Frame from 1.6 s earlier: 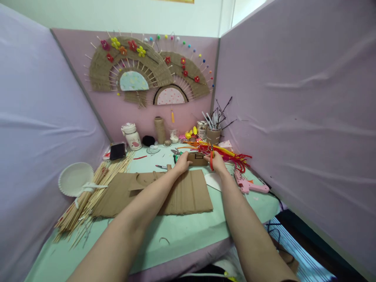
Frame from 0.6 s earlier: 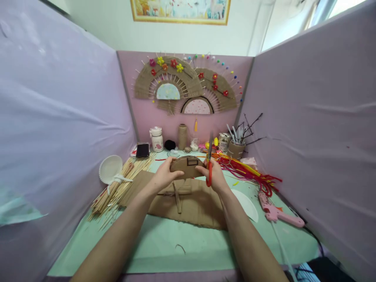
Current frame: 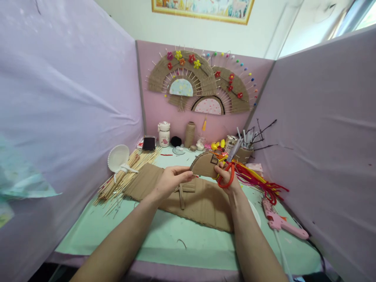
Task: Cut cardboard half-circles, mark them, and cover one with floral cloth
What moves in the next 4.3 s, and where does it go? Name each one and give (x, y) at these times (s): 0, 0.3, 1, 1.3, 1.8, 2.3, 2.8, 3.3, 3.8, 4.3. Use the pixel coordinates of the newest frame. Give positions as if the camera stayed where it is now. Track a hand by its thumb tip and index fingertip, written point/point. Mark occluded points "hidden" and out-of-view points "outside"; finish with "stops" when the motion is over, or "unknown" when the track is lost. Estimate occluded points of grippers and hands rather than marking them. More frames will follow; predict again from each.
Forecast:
cardboard half-circle piece with black marking: (205, 165) (203, 166) (198, 166) (191, 169) (185, 165) (187, 162) (182, 165) (185, 167) stops
scissors with red and yellow handles: (228, 165) (227, 165) (223, 168) (215, 169) (217, 168) (216, 169) (212, 171) (211, 173) stops
left hand: (194, 173)/(196, 170) (193, 171)/(193, 173) (194, 171)/(195, 170) (189, 168)/(189, 167) (179, 165)/(179, 163) (188, 166)/(186, 163) (189, 167)/(188, 162) (194, 172)/(191, 159) (187, 178)/(179, 150) (186, 177)/(186, 159)
right hand: (215, 166)/(221, 167) (213, 167)/(220, 168) (209, 167)/(217, 170) (202, 168)/(209, 173) (207, 164)/(207, 168) (202, 169)/(210, 171) (196, 172)/(205, 172) unknown

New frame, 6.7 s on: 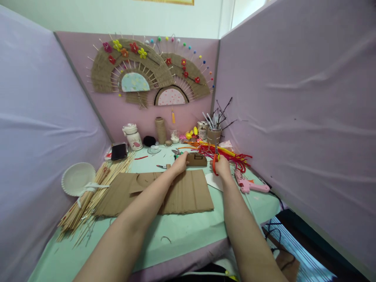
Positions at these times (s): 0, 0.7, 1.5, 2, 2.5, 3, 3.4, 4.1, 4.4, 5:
cardboard half-circle piece with black marking: (196, 160) (196, 160) (196, 160) (198, 157) (192, 156) (177, 164) (149, 159) (122, 166) (123, 167) (125, 168)
scissors with red and yellow handles: (208, 158) (210, 160) (208, 160) (209, 156) (215, 156) (200, 159) (187, 158) (158, 184) stops
left hand: (187, 162)/(189, 158) (187, 164)/(190, 158) (187, 164)/(191, 157) (188, 163)/(193, 154) (181, 168)/(171, 150) (183, 168)/(182, 161) (155, 161)/(152, 157) (125, 169)/(121, 163) (126, 170)/(122, 165) (127, 171)/(124, 165)

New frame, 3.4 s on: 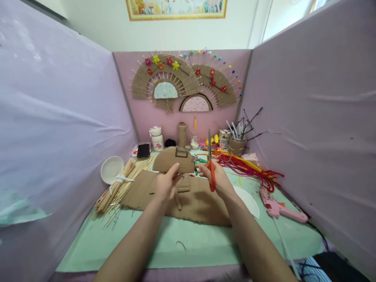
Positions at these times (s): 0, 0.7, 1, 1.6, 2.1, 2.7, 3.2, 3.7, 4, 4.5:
cardboard half-circle piece with black marking: (174, 161) (151, 164) (151, 165) (152, 166) (154, 166) (154, 167) (157, 168) stops
scissors with red and yellow handles: (210, 165) (180, 186) (179, 186) (179, 186) (180, 187) (182, 188) (183, 187) (187, 186) stops
left hand: (179, 163)/(176, 160) (153, 167)/(150, 161) (153, 168)/(151, 163) (154, 168)/(152, 163) (156, 168)/(153, 163) (156, 169)/(153, 163) (159, 169)/(156, 165) (160, 170)/(156, 165) (162, 171)/(158, 165) (162, 173)/(159, 167)
right hand: (198, 167)/(204, 168) (167, 195)/(175, 183) (167, 196)/(176, 185) (168, 194)/(176, 187) (171, 191)/(177, 191) (173, 189)/(179, 196) (175, 189)/(180, 193) (180, 187)/(186, 198) (177, 194)/(183, 192) (179, 191)/(185, 194)

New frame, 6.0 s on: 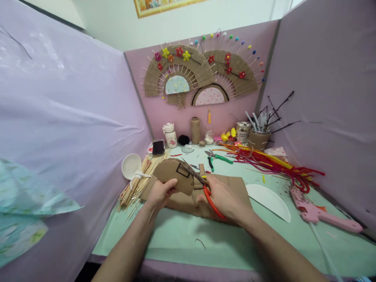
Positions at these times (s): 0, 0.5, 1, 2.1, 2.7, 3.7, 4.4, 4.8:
cardboard half-circle piece with black marking: (174, 175) (174, 179) (176, 182) (178, 184) (178, 186) (181, 190) (182, 191) (182, 194)
scissors with red and yellow handles: (204, 184) (204, 187) (204, 188) (206, 189) (206, 190) stops
left hand: (177, 179)/(175, 169) (178, 182)/(176, 173) (179, 185)/(177, 178) (181, 188)/(179, 179) (180, 191)/(179, 180) (182, 197)/(183, 182) (183, 198)/(185, 183) (183, 200)/(185, 186)
right hand: (199, 196)/(203, 187) (196, 193)/(202, 192) (198, 195)/(201, 191) (202, 199)/(204, 191) (199, 196)/(206, 195) (200, 199)/(207, 198) (201, 202)/(205, 194) (199, 199)/(209, 198)

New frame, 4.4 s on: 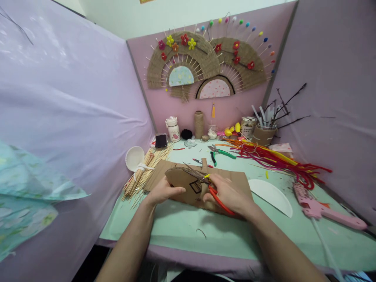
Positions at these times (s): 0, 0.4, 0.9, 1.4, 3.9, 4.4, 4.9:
cardboard half-circle piece with black marking: (184, 183) (184, 186) (184, 186) (185, 185) (170, 170) (172, 170) (170, 167)
scissors with red and yellow handles: (209, 184) (208, 185) (208, 186) (210, 183) (221, 175) stops
left hand: (186, 189)/(187, 175) (185, 192)/(187, 178) (185, 193)/(187, 180) (186, 192)/(189, 179) (175, 170)/(174, 167) stops

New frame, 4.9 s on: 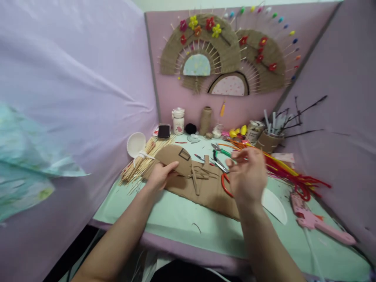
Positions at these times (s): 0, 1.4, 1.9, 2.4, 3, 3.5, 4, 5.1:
cardboard half-circle piece with black marking: (174, 158) (205, 156) (197, 166) (181, 150) (167, 148) (166, 148) (194, 160) (239, 163)
bunch of cardboard scraps: (196, 174) (196, 174) (196, 174) (196, 174) (194, 176) (252, 258) hidden hidden
left hand: (179, 162)/(177, 159) (200, 169)/(201, 146) (202, 178)/(198, 146) (190, 158)/(176, 136) (171, 144)/(161, 141) (171, 144)/(161, 142) (198, 157)/(188, 150) (165, 160)/(162, 160)
right hand: (243, 150)/(238, 149) (213, 163)/(207, 162) (203, 173)/(197, 170) (215, 159)/(212, 161) (183, 180)/(188, 165) (249, 272)/(242, 250) (202, 192)/(202, 171) (238, 167)/(238, 166)

